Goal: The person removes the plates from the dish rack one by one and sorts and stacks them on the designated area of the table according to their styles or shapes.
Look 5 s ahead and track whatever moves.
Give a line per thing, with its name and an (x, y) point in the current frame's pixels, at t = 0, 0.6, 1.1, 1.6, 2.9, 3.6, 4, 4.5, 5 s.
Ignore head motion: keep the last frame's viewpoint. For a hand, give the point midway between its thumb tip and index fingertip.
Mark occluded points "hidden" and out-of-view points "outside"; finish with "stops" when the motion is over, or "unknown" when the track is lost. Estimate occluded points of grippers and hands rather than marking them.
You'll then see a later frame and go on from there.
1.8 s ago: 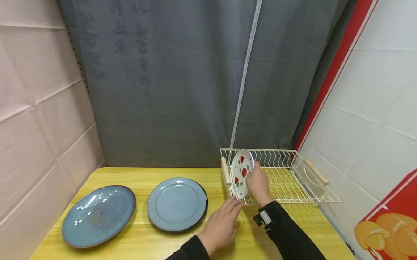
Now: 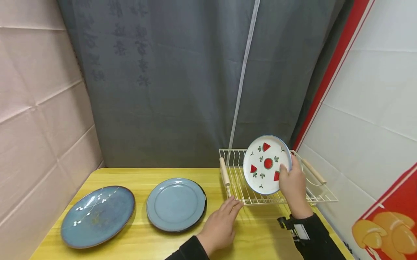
white plate with watermelon pattern: (267, 165) (271, 174) (269, 180) (252, 189) (238, 194) (224, 188) (211, 186) (190, 188) (177, 194)
left hand: (240, 218) (240, 218) (241, 205) (225, 190) (216, 195) (203, 193) (190, 193) (169, 197) (154, 204)
right hand: (289, 159) (297, 175) (296, 185) (279, 191) (268, 195) (266, 197) stops

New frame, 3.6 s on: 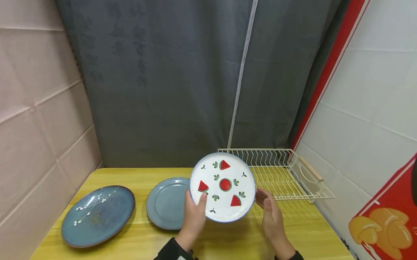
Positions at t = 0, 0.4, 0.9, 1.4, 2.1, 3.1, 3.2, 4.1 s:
white plate with watermelon pattern: (223, 186) (210, 185) (190, 187) (177, 193) (176, 200) stops
left hand: (203, 191) (190, 191) (169, 196) (155, 203) (154, 209) (155, 214) (155, 214) (156, 210)
right hand: (265, 195) (264, 195) (264, 196) (264, 196) (262, 196) (259, 202) stops

